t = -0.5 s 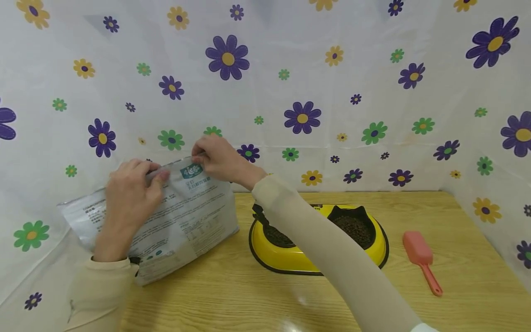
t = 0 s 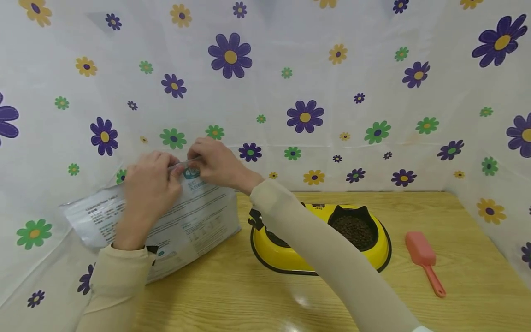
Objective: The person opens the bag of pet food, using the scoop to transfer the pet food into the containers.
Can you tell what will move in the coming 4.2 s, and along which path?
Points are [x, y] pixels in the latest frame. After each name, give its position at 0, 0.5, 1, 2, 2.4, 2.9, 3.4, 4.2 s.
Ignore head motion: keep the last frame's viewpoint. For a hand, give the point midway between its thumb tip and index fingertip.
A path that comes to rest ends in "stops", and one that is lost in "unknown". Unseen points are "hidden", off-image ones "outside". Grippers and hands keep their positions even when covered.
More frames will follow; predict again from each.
left hand: [175, 166] [156, 181] [130, 196] [147, 184] [155, 183] [165, 176] [162, 186] [181, 245]
right hand: [186, 163] [187, 164] [173, 174] [174, 174] [186, 169] [181, 170] [181, 173] [214, 185]

